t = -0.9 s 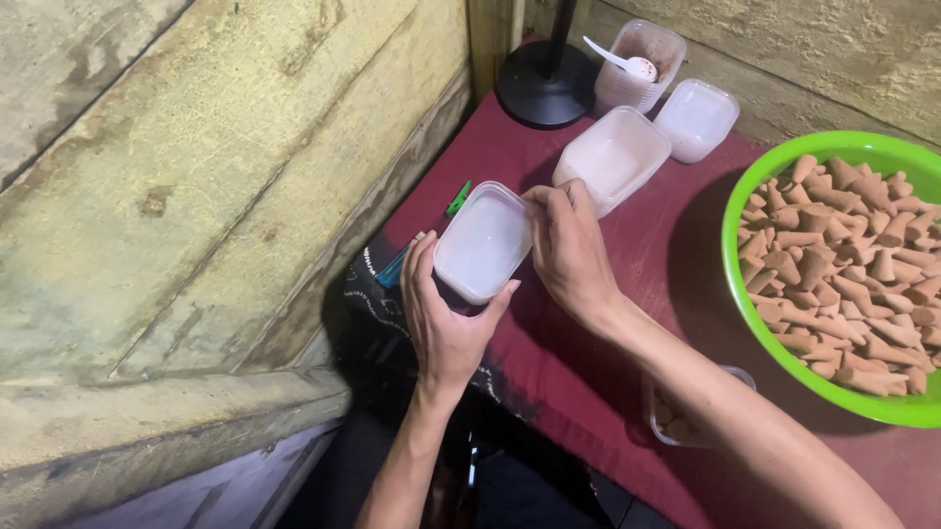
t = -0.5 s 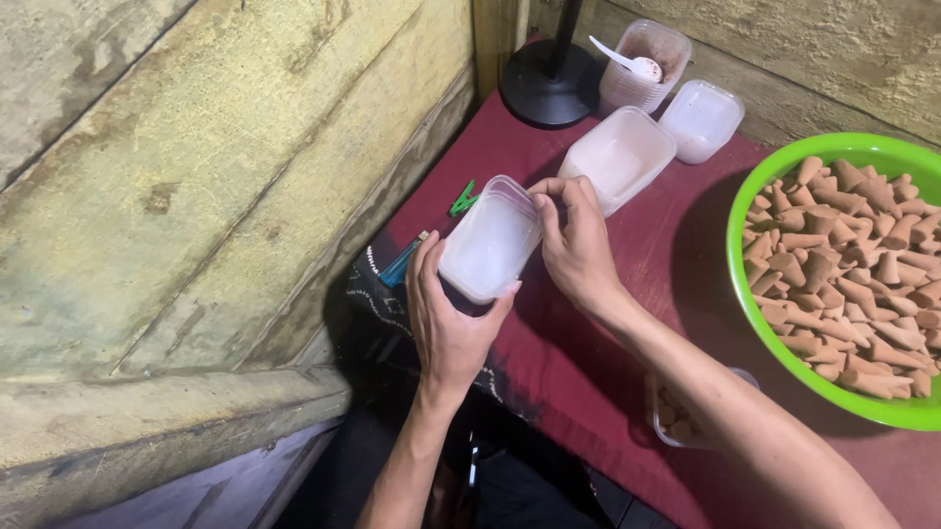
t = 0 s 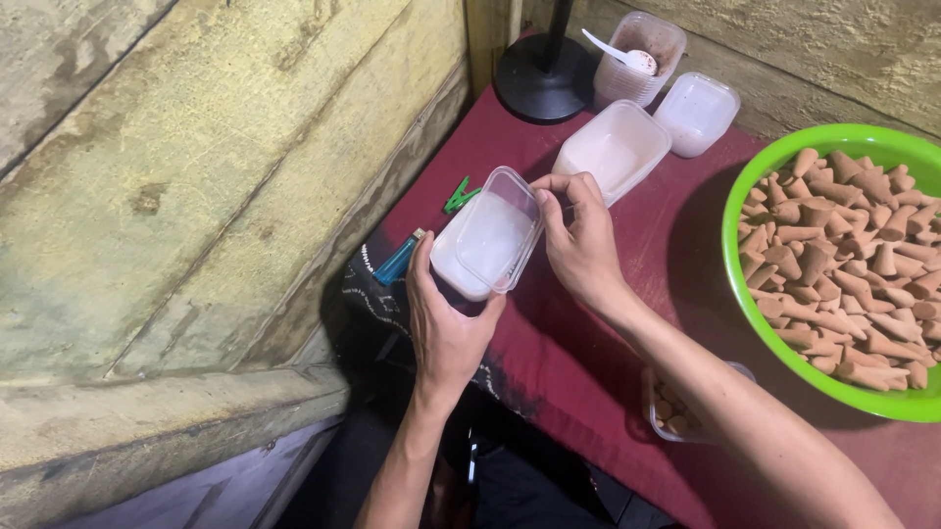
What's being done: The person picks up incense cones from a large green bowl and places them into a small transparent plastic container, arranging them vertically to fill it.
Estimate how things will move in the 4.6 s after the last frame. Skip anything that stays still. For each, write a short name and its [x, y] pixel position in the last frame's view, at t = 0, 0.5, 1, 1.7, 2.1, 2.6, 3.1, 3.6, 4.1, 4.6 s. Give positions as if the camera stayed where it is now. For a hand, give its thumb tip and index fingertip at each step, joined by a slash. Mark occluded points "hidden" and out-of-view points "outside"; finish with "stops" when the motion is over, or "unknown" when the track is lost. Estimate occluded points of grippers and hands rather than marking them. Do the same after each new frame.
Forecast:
clear plastic lid: [493, 232] [504, 238] [635, 291] [733, 415] [716, 405] [707, 405] [707, 407] [758, 448] outside outside
small clear container filled with incense cones: [691, 404] [691, 404] [691, 404] [691, 404] [693, 405] [688, 405] [689, 406] [732, 443] [860, 520] outside
left hand: [501, 287]/[427, 235] [517, 295]/[461, 240] [583, 320]/[605, 285] [681, 386]/[710, 365] [723, 460]/[707, 354] [713, 461]/[700, 363] [716, 467]/[702, 362] [743, 490]/[759, 396] [838, 517]/[892, 465] [909, 506]/outside
right hand: [542, 193]/[533, 186] [552, 203]/[543, 195] [689, 280]/[672, 260] [769, 428]/[767, 394] [742, 412]/[750, 375] [744, 415]/[736, 365] [740, 408]/[732, 361] [728, 500]/[794, 407] outside/[937, 485] outside

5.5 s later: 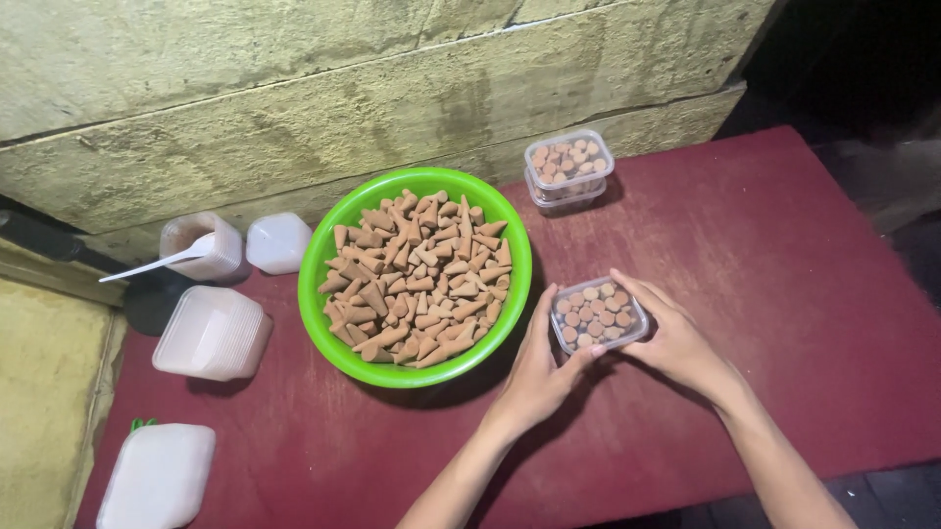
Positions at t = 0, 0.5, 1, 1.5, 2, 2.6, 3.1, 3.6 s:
clear plastic lid: [597, 316] [582, 270] [578, 225] stops
small clear container filled with incense cones: [597, 320] [582, 275] [578, 229] stops
left hand: [601, 351]/[553, 280] [581, 297]/[538, 256] [573, 249]/[533, 221] [573, 251]/[533, 221] [571, 338]/[567, 296] [339, 294]/[340, 277] [340, 303]/[343, 328] [434, 338]/[408, 251]
right hand: [613, 349]/[612, 273] [601, 306]/[602, 235] [587, 257]/[602, 198] [589, 259]/[604, 198] [594, 267]/[627, 193] [489, 257]/[476, 235] [449, 288]/[457, 287] [420, 285]/[394, 272]

